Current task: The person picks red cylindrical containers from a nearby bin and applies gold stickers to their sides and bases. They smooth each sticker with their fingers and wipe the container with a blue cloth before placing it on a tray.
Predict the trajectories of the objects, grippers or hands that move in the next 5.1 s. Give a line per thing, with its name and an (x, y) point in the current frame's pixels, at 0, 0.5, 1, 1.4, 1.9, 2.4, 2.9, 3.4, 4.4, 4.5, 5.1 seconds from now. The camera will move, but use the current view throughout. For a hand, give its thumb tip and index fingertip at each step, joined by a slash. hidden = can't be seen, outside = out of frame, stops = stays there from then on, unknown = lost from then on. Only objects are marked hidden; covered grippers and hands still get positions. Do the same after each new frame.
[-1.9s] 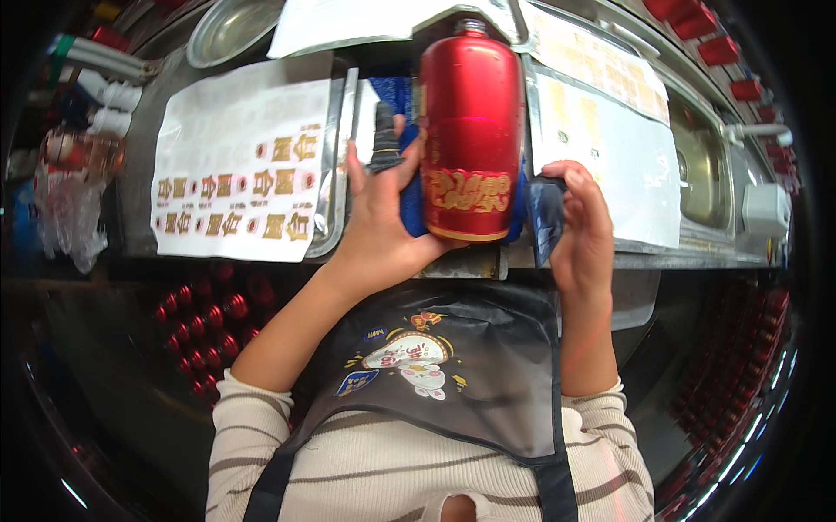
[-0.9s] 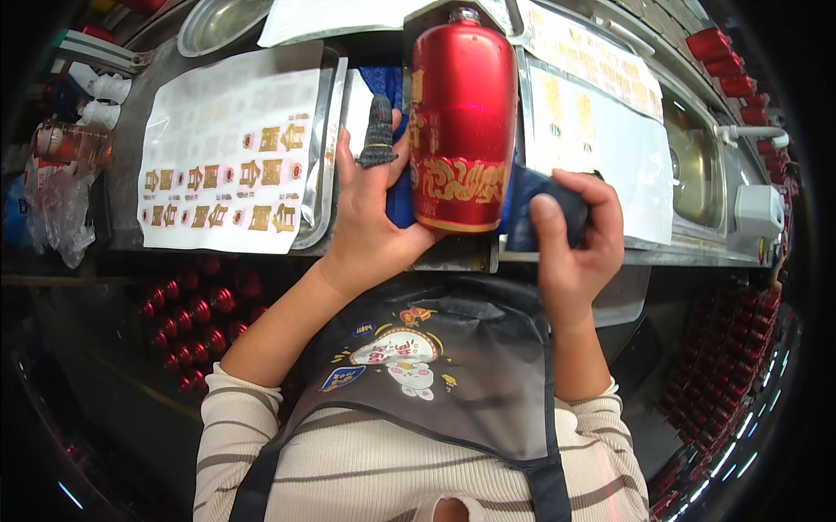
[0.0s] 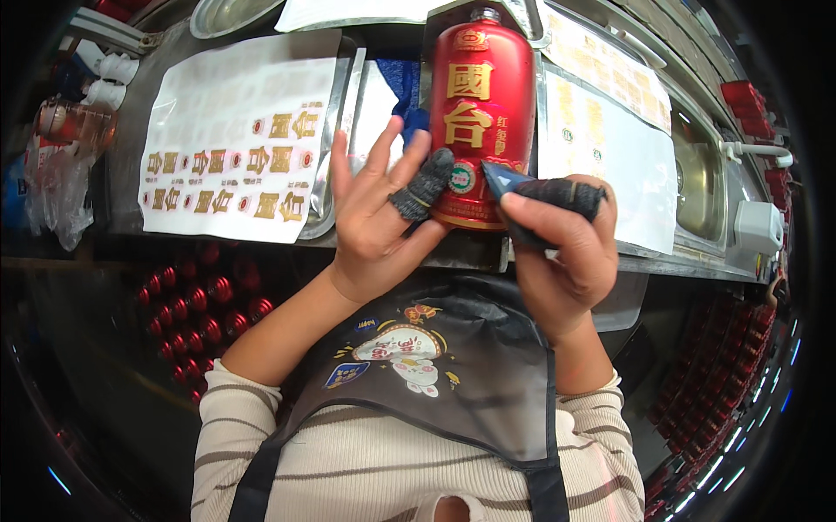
red bottle with gold characters: (481, 120) (484, 126) (480, 120) (479, 121) (475, 125) (527, 113) (160, 440) (276, 375) (305, 431) (305, 431) hidden
dark blue scraper: (512, 198) (548, 223) (530, 194) (539, 210) (562, 201) hidden hidden hidden hidden hidden (571, 152)
left hand: (438, 221)/(444, 175) (462, 213)/(461, 118) (485, 212)/(498, 118) (494, 230)/(492, 124) (479, 97)/(432, 32) (505, 3)/(484, 12) (144, 417)/(130, 399) (281, 364)/(277, 373) (161, 257)/(134, 255) (149, 69)/(98, 62) unknown
right hand: (513, 230)/(508, 207) (518, 247)/(532, 227) (517, 217)/(510, 190) (526, 209)/(542, 190) (587, 180)/(586, 164) (499, 197)/(548, 115) (326, 251)/(223, 187) (340, 210)/(276, 132) (510, 239)/(505, 150) (546, 225)/(550, 139) (568, 124)/(571, 85)

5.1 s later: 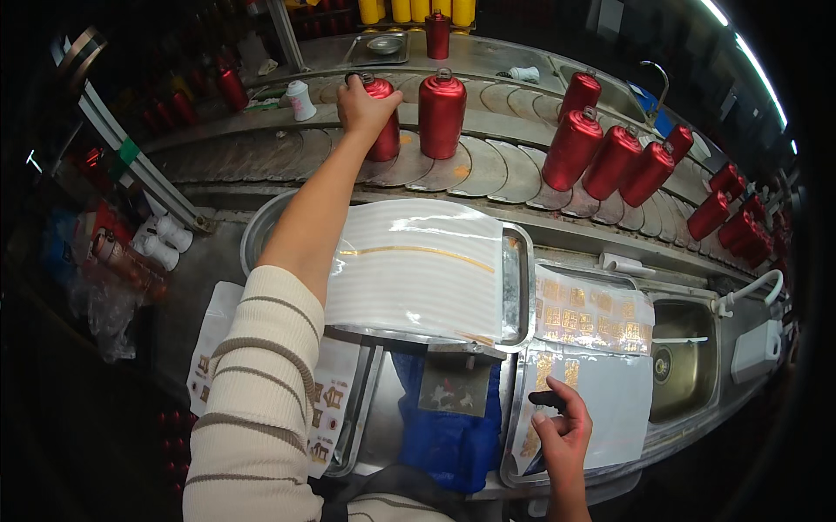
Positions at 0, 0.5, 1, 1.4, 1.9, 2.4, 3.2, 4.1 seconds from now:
plain red bottle: (380, 121) (392, 280) (490, 435) (483, 418) (478, 407) stops
dark blue scraper: (532, 441) hidden hidden hidden hidden (578, 438) (454, 325) (442, 302)
white glossy backing sheet: (415, 268) (415, 268) (415, 268) (415, 268) (415, 268) (421, 253) (413, 250) (435, 230)
left hand: (399, 93)/(359, 82) (324, 198)/(347, 182) (508, 418)/(475, 378) (511, 410)/(471, 373) (502, 405)/(465, 366) (339, 283)/(322, 279) (344, 284)/(324, 274) (359, 226)/(338, 231)
right hand: (535, 419)/(552, 381) (465, 436)/(478, 379) (474, 486)/(527, 417) (474, 467)/(517, 401) (476, 460)/(515, 390) (562, 394)/(573, 344) (397, 285)/(393, 264) (401, 255)/(408, 259)

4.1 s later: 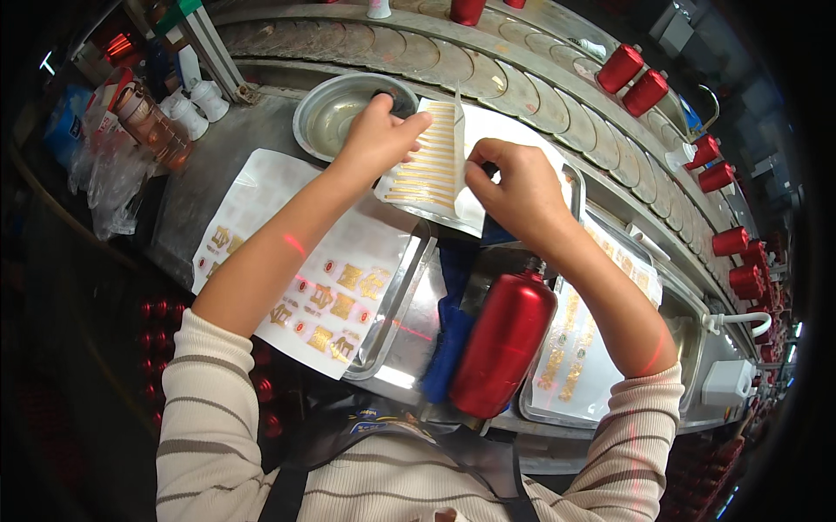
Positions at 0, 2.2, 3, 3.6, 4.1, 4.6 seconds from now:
dark blue scraper: (496, 232) (576, 501) (574, 496) (503, 459) (509, 459) (512, 459)
white glossy backing sheet: (503, 150) (594, 472) hidden hidden hidden hidden
thin gold sticker strip: hidden hidden (565, 381) (474, 383) (482, 380) (491, 387)
right hand: (471, 169)/(475, 173) (594, 500)/(589, 502) (568, 444)/(551, 422) (506, 408)/(508, 414) (518, 408)/(518, 414) (521, 409)/(521, 415)

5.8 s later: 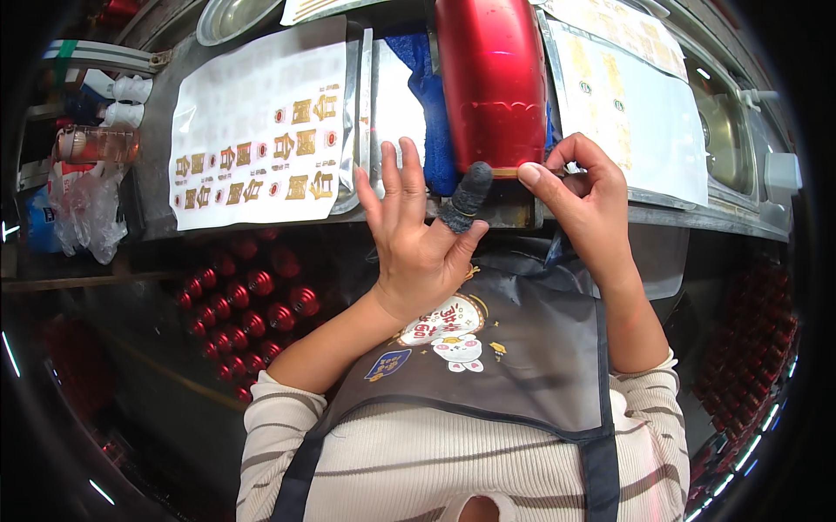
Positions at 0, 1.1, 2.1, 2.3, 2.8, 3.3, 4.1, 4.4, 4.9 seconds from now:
dark blue scraper: (555, 251) (577, 249) (583, 249) (586, 254) (589, 250) (586, 254) (580, 251) (584, 256) (588, 258)
thin gold sticker strip: (503, 172) (507, 171) (522, 172) (510, 175) (521, 174) (504, 176) (518, 173) (502, 178) (518, 176)
left hand: (482, 225)/(459, 210) (481, 176)/(479, 106) (504, 189)/(510, 167) (489, 182)/(484, 116) (480, 207)/(488, 177) (468, 202)/(453, 138) (502, 177)/(503, 121) (458, 214)/(443, 173) (467, 208)/(484, 175)
right hand: (523, 171)/(552, 178) (548, 175)/(552, 176) (556, 178)/(556, 176) (554, 182)/(557, 183) (559, 175)/(560, 177) (549, 182)/(554, 183) (549, 180)/(551, 181) (550, 181)/(556, 183) (562, 178)/(563, 181)

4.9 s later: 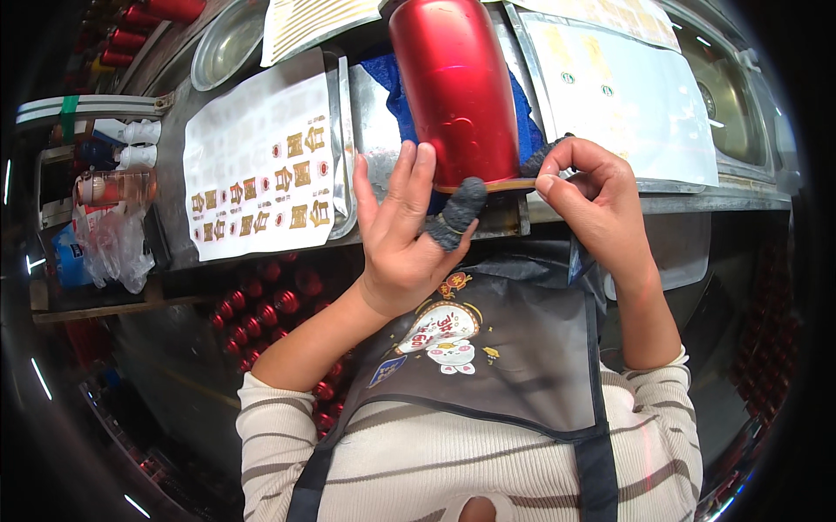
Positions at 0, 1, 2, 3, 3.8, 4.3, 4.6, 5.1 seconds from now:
dark blue scraper: (577, 261) (574, 254) (504, 257) (528, 270) hidden hidden (524, 251) hidden
thin gold sticker strip: (499, 185) (500, 185) (489, 185) (482, 185) (489, 186) (473, 188) stops
left hand: (456, 221)/(464, 189) (464, 225)/(460, 184) (459, 235)/(439, 196) (471, 192)/(460, 137) (452, 223)/(443, 190) (454, 216)/(447, 177) (469, 205)/(483, 182) (480, 186)/(419, 97)
right hand: (542, 181)/(545, 184) (535, 179)/(537, 181) (468, 188)/(523, 150) (511, 194)/(517, 159) (475, 191)/(511, 140) (499, 176)/(512, 142) (520, 175)/(514, 146) (526, 223)/(512, 204)

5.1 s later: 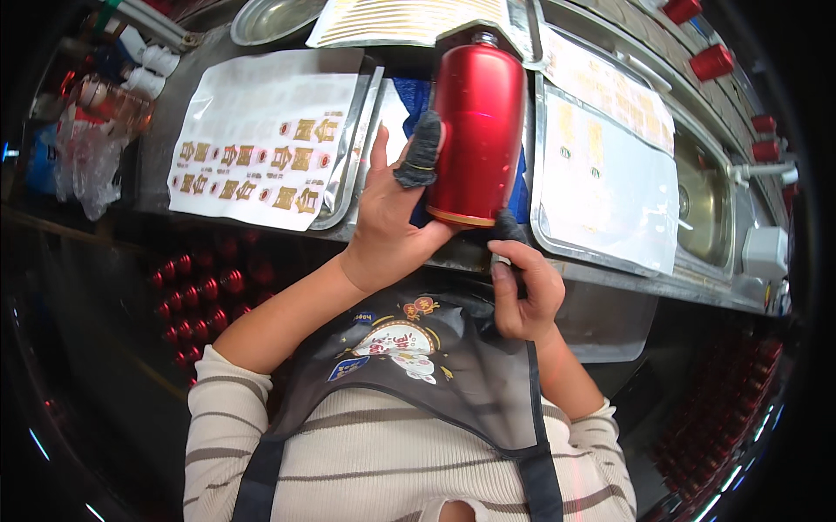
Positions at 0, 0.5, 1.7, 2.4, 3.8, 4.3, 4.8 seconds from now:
plain red bottle: (475, 133) (481, 130) (472, 140) (493, 139) (497, 129) stops
dark blue scraper: hidden hidden (682, 175) (703, 214) (545, 187) (544, 186) (540, 218)
thin gold sticker strip: (461, 218) (471, 218) (471, 240) (482, 240) (486, 229) (486, 232) (479, 230)
rectangular gold label sticker: hidden hidden (674, 147) hidden (500, 121) stops
left hand: (466, 220)/(447, 127) (453, 210)/(445, 114) (481, 248)/(433, 110) (484, 238)/(441, 109) (503, 130)/(470, 112) (502, 132)/(471, 116) (495, 112)/(476, 95)
right hand: (497, 263)/(490, 243) (477, 264)/(456, 239) (672, 137)/(672, 144) (700, 179)/(701, 182) (512, 102)/(523, 103) (513, 99)/(524, 95) (518, 124)/(551, 100)

